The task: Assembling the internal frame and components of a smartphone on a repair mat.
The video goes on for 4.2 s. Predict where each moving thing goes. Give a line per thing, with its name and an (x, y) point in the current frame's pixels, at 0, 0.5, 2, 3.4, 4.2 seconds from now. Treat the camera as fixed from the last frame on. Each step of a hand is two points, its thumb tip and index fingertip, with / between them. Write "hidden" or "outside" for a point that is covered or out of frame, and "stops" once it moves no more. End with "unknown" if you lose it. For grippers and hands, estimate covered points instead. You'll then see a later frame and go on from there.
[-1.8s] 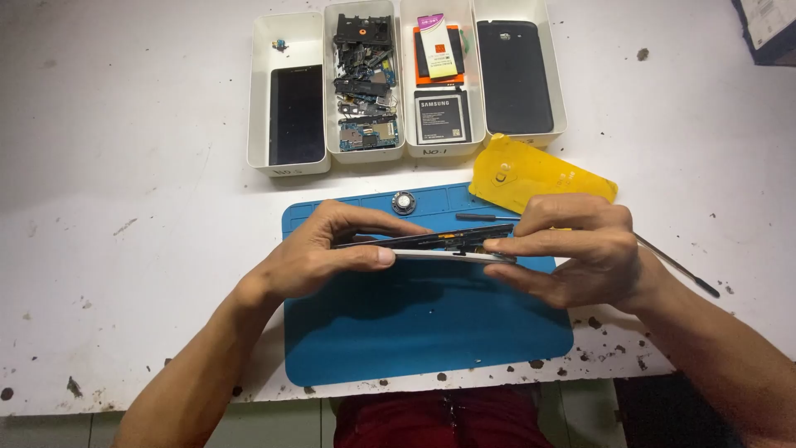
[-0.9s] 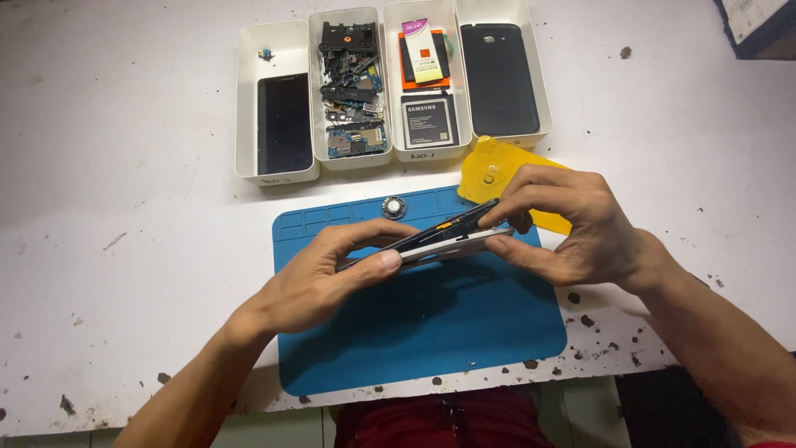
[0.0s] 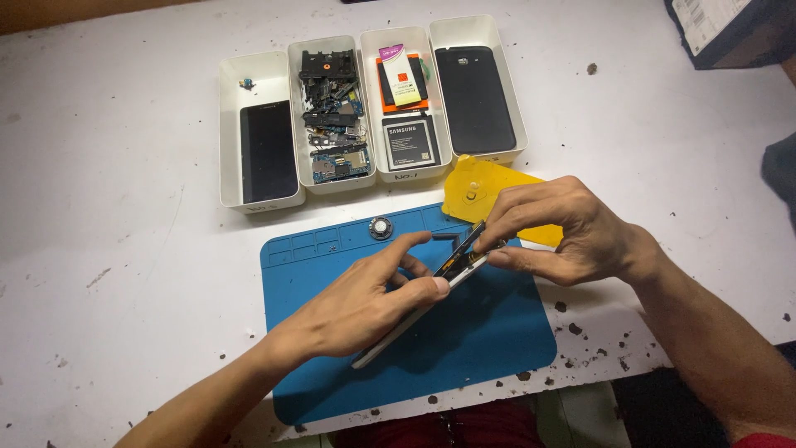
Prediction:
smartphone with white frame: (425, 296) (419, 298) (405, 304) (410, 312) (409, 303)
gold precision screwdriver: hidden hidden (613, 182) (532, 221) (537, 168)
left hand: (444, 280)/(443, 236) (423, 294)/(424, 239) (409, 291)/(429, 264) (424, 295)/(435, 273) (414, 291)/(435, 266)
right hand: (489, 264)/(476, 252) (496, 233)/(481, 224) (546, 225)/(515, 222) (462, 258)/(470, 239) (504, 199)/(494, 196)

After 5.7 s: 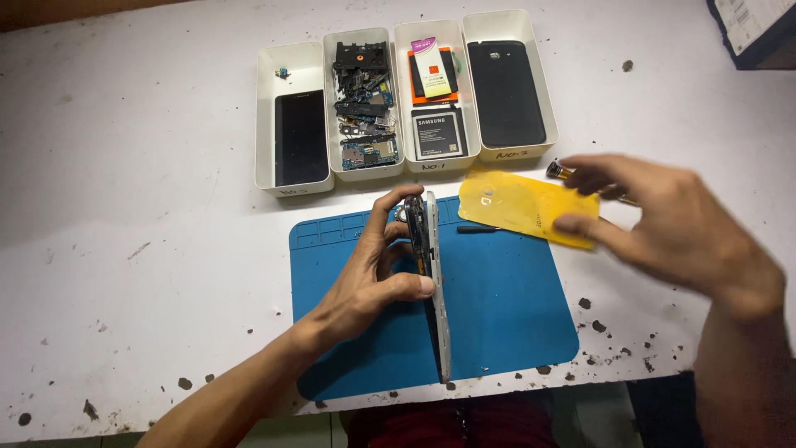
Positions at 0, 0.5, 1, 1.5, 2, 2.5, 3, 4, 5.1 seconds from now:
smartphone with white frame: (433, 280) (434, 274) (422, 276) (455, 278) (469, 277) (467, 274) (465, 264) (451, 262) (459, 260)
thin metal pry tool: (656, 257) (656, 257) (656, 257) (656, 257) (641, 245) (699, 271) (672, 268) (565, 254) (635, 222)
yellow plastic film: (529, 207) (529, 207) (529, 207) (529, 207) (529, 207) (520, 218) (490, 206) stops
left hand: (425, 281)/(417, 191) (433, 280)/(406, 206) (379, 293)/(365, 249) (393, 305)/(395, 289) (394, 307)/(394, 298) (392, 302)/(391, 293) (389, 284)/(389, 271) stops
right hand: (562, 234)/(562, 169) (451, 347)/(440, 286) (473, 322)/(452, 284) (515, 286)/(486, 255) (646, 253)/(648, 240) (708, 276)/(710, 270) (748, 300)/(790, 306) (526, 268)/(496, 277) (673, 251)/(596, 240)

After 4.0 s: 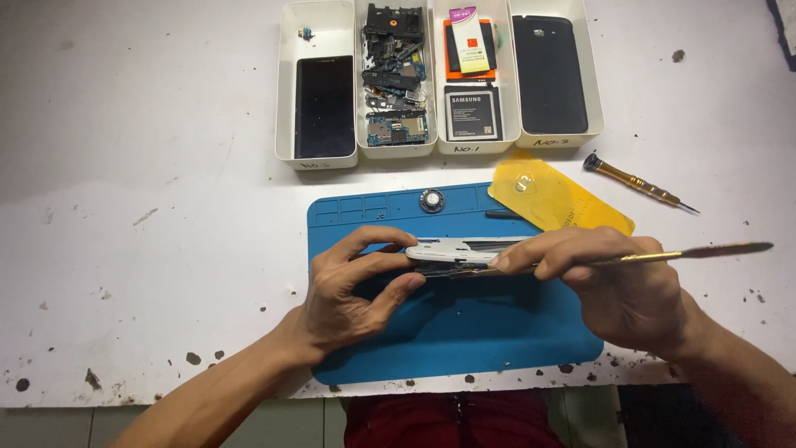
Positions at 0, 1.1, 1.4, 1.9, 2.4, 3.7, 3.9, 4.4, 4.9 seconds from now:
thin metal pry tool: (634, 259) (704, 229) (669, 199) (615, 290) (588, 293) (673, 204) (667, 216) (555, 249) (596, 243)
left hand: (420, 276)/(415, 263) (418, 272)/(414, 257) (418, 274)/(415, 258) (418, 278)/(412, 263) (421, 277)/(411, 253) (420, 271)/(421, 255) (423, 274)/(423, 250) (419, 263)/(424, 233) (420, 229)/(429, 216)
right hand: (573, 268)/(540, 275) (737, 262)/(647, 243) (708, 246)/(614, 230) (522, 285)/(510, 262) (497, 300)/(491, 280) (707, 187)/(593, 210) (649, 227)/(579, 223) (522, 269)/(515, 238) (527, 232)/(514, 209)

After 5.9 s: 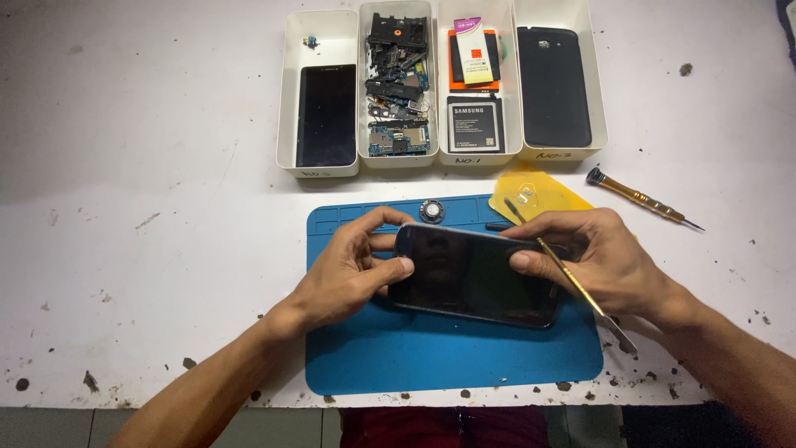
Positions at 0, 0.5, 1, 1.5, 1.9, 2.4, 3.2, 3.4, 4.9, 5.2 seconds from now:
smartphone with white frame: (475, 275) (472, 289) (462, 280) (461, 270) (459, 271) (456, 272) (454, 275) (456, 273) (449, 298) (435, 300)
thin metal pry tool: (570, 275) (582, 282) (591, 282) (574, 264) (559, 257) (585, 249) (560, 250) stops
left hand: (411, 266)/(416, 239) (421, 249)/(445, 252) (407, 242)/(429, 225) (408, 243)/(421, 236) (403, 265)/(408, 230) (402, 269)/(408, 232) (403, 329)/(423, 264) (405, 325)/(423, 268) (420, 312)/(429, 291) (420, 312)/(429, 291)
right hand: (515, 263)/(500, 240) (503, 258)/(495, 262) (511, 256)/(498, 243) (515, 251)/(504, 235) (517, 262)/(509, 225) (557, 243)/(543, 225) (523, 313)/(501, 241) (518, 326)/(494, 245) (466, 325)/(460, 293) (443, 313)/(434, 303)

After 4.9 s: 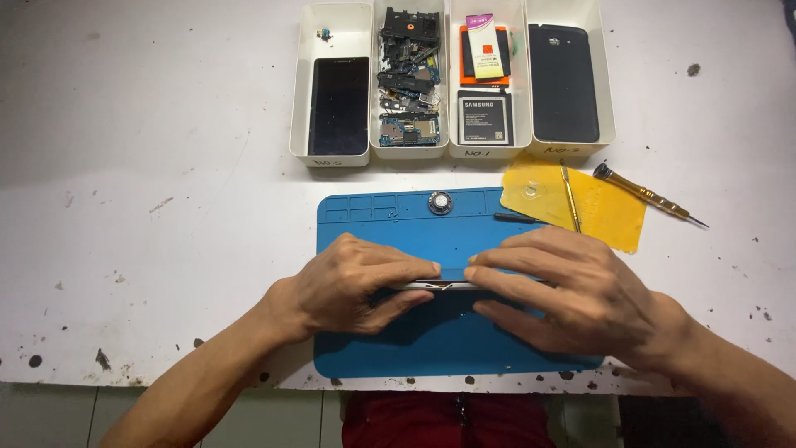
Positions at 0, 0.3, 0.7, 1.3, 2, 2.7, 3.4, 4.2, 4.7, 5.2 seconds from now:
smartphone with white frame: (458, 284) (444, 286) (435, 291) (478, 283) (463, 284) (458, 282) (474, 272) (467, 249) (470, 249) (487, 264)
gold precision screwdriver: (649, 197) (649, 197) (649, 197) (634, 183) (538, 298) (528, 303) (459, 367) (442, 343) (454, 343) hidden
left hand: (428, 298)/(437, 277) (428, 298)/(437, 277) (428, 299)/(438, 281) (425, 297)/(441, 278) (423, 294)/(437, 277) (422, 294)/(439, 276) (423, 288)/(436, 269) (426, 284)/(438, 262) (432, 286)/(440, 262) (447, 298)/(456, 286)
right hand: (474, 310)/(469, 279) (453, 298)/(445, 287) (441, 293)/(449, 282) (636, 200)/(641, 175) (515, 305)/(534, 284) (506, 311)/(525, 291) (445, 341)/(431, 345) (432, 344)/(416, 323) (418, 375)/(421, 316) (465, 333)/(436, 352)

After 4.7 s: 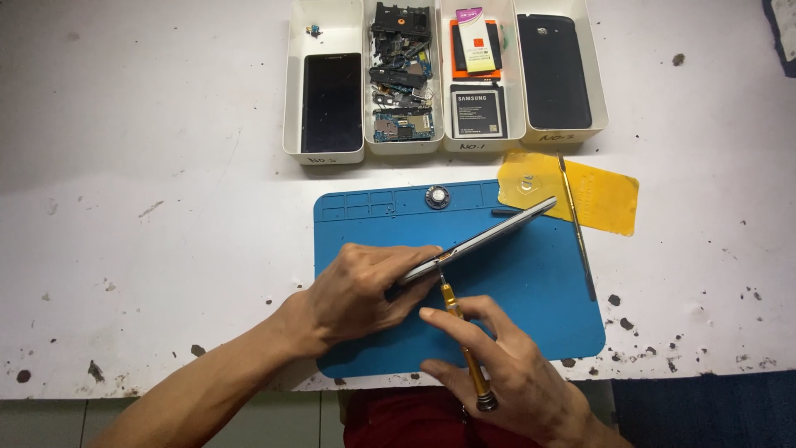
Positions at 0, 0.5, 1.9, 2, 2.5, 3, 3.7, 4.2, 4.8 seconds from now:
smartphone with white frame: (473, 243) (491, 257) (489, 279) (490, 278) (491, 275) (488, 274) (483, 282) (474, 275) (428, 256)
gold precision screwdriver: (463, 336) hidden hidden hidden hidden (560, 341) (560, 341) (560, 341) hidden
left hand: (435, 281)/(444, 257) (452, 292)/(460, 279) (441, 294)/(430, 263) (444, 294)/(430, 238) (448, 301)/(438, 237) (445, 312)/(436, 217) (437, 348)/(431, 225) (451, 352)/(425, 206) (420, 321)/(394, 167)
right hand: (425, 370)/(427, 311) (471, 326)/(442, 347) (540, 329)/(551, 290) (541, 325)/(552, 292) (549, 320)/(559, 283) (535, 335)/(544, 296) (521, 344)/(530, 304) (497, 338)/(506, 291) (561, 271)/(538, 222)

